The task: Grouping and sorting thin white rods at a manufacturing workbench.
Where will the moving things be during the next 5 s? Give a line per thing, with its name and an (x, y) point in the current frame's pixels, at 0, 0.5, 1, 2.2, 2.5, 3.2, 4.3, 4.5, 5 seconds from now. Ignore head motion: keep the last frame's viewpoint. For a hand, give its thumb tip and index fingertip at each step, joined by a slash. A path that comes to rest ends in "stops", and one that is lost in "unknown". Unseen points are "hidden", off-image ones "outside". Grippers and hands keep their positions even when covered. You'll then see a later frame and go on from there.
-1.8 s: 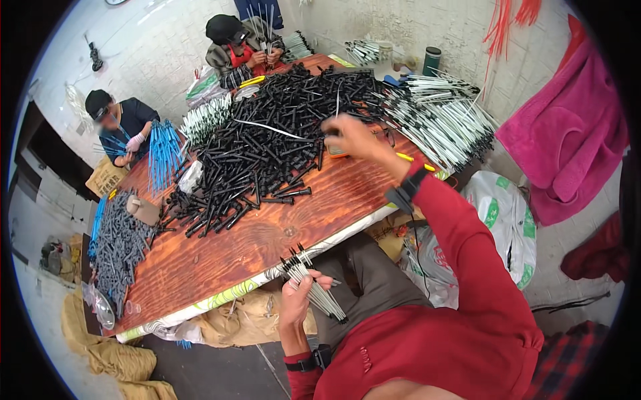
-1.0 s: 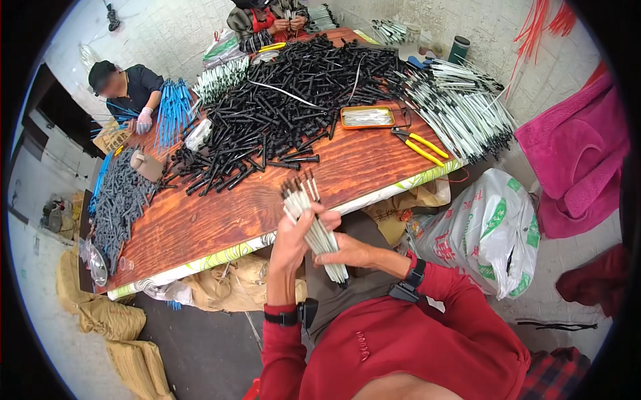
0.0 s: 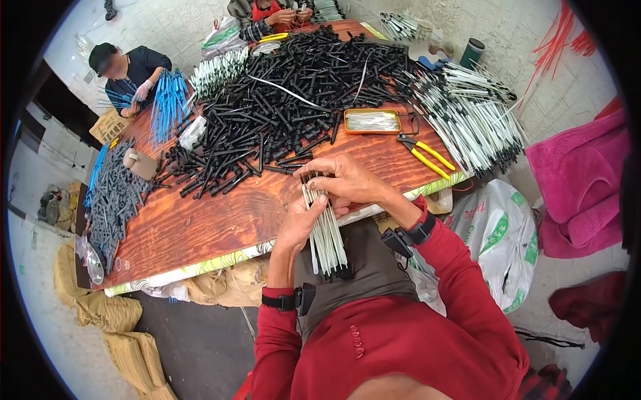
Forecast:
right hand: (311, 188)/(299, 178) (311, 179)/(301, 170) (366, 121)/(365, 118) (331, 175)/(326, 171) (327, 173)/(323, 169) (323, 173)/(319, 168) stops

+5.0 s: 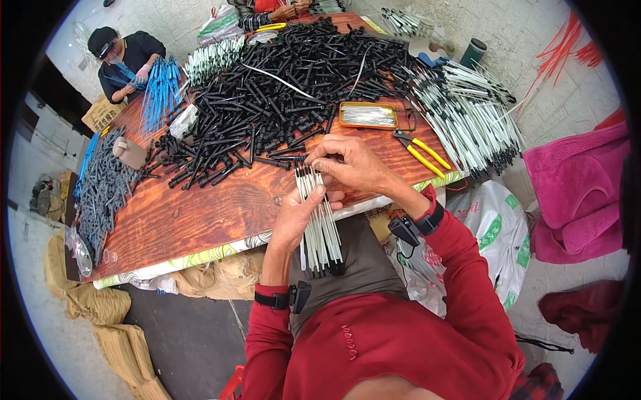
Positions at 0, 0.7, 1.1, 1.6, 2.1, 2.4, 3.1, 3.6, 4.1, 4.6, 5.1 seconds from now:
bundle of white rods with black tips: (317, 221) (317, 219) (317, 219) (317, 219) (319, 219) (321, 219) (320, 220) (321, 223) (321, 223) (325, 223) (332, 221)
right hand: (316, 166)/(313, 162) (319, 162)/(317, 158) (318, 161)/(316, 158) (318, 161)/(315, 158) (317, 161)/(313, 159) (316, 162)/(312, 159) (313, 165)/(310, 162) (316, 168)/(312, 162) (325, 167)/(311, 164) (322, 165)/(314, 161) (330, 161)/(318, 159)

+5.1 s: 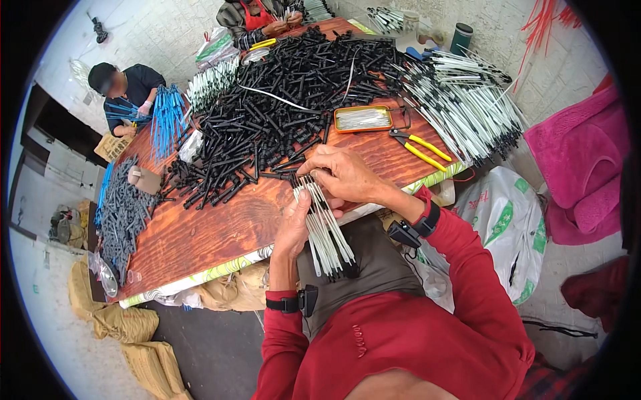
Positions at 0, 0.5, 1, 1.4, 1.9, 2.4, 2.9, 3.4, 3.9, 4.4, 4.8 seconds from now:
bundle of white rods with black tips: (322, 228) (319, 226) (321, 226) (320, 225) (320, 226) (320, 225) (321, 229) (309, 235) (314, 283) (316, 280) (314, 250)
right hand: (315, 173)/(305, 173) (313, 172)/(303, 173) (313, 175)/(304, 173) (311, 174)/(304, 174) (311, 174)/(304, 175) (306, 174)/(300, 174) (302, 175)/(298, 171) (312, 228)/(297, 224) (317, 297)/(299, 282) (318, 290)/(302, 274) (314, 275)/(299, 253)

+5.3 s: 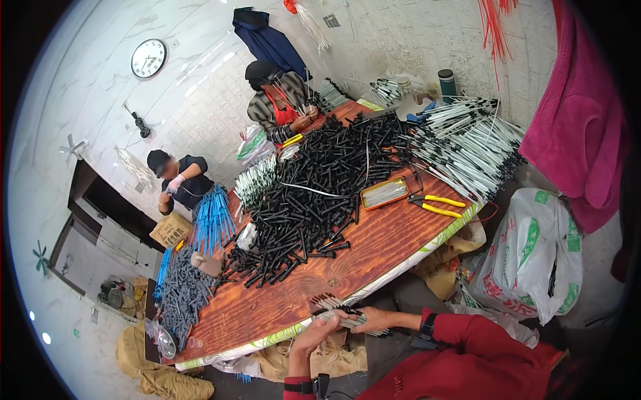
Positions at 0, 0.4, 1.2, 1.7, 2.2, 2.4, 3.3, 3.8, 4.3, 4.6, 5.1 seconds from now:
bundle of white rods with black tips: (347, 316) (351, 333) (344, 334) (342, 344) (345, 341) (343, 343) (352, 342) (346, 343) (333, 356) (336, 355) (339, 356)
left hand: (338, 316)/(347, 317) (344, 338)/(352, 340) (338, 331)/(343, 336) (344, 344)/(349, 347) (346, 338)/(350, 343) (348, 344)/(352, 346) (354, 345)/(358, 346) (352, 344)/(356, 347) (341, 356)/(347, 356) (344, 356)/(349, 354) (348, 356)/(353, 354)
right hand: (353, 332)/(350, 321) (363, 349)/(358, 339) (360, 331)/(354, 317) (337, 335)/(325, 326) (337, 328)/(326, 325) (335, 333)/(325, 330) (340, 340)/(332, 341) (335, 339)/(331, 343) (319, 349)/(321, 356) (320, 349)/(320, 355) (322, 350)/(326, 357)

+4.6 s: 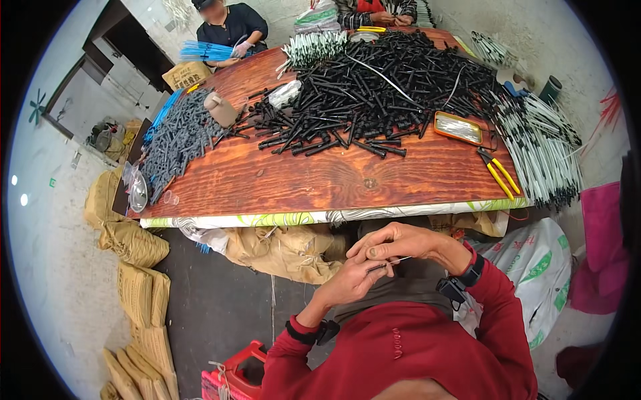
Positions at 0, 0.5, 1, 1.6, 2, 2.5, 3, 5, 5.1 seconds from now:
bundle of white rods with black tips: (378, 267) (382, 269) (381, 271) (398, 245) (406, 231) (395, 242) (394, 243) (369, 249) (369, 249)
left hand: (383, 271)/(390, 271) (386, 273)/(394, 272) (388, 272)/(401, 267) (397, 246)/(406, 245) (404, 231)/(409, 232) (397, 239)/(404, 238) (399, 242)/(408, 241) (378, 253)/(388, 247) (378, 253)/(388, 247)
right hand: (368, 253)/(356, 260) (374, 255)/(365, 266) (376, 256)/(370, 264) (439, 156)/(430, 165) (465, 118)/(465, 115) (463, 115)/(466, 116) (465, 106)/(466, 108) (389, 242)/(383, 239) (389, 242)/(383, 239)

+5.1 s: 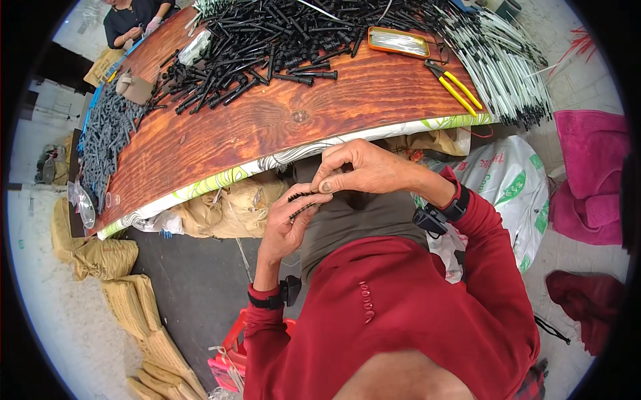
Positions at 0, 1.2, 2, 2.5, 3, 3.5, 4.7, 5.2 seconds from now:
bundle of white rods with black tips: (303, 205) (310, 206) (321, 203) (331, 203) (329, 198) (316, 199) (314, 196) (307, 200)
left hand: (316, 207)/(328, 197) (323, 207)/(334, 200) (332, 207)/(345, 198) (342, 207)/(356, 200) (340, 202)/(353, 196) (329, 201)/(340, 194) (325, 197)/(333, 192) (323, 203)/(332, 197)
right hand: (325, 191)/(318, 188) (332, 193)/(324, 190) (340, 193)/(340, 191) (348, 194)/(351, 195) (343, 186)/(347, 185) (329, 185)/(332, 185) (327, 184)/(318, 175) (322, 185)/(315, 179)

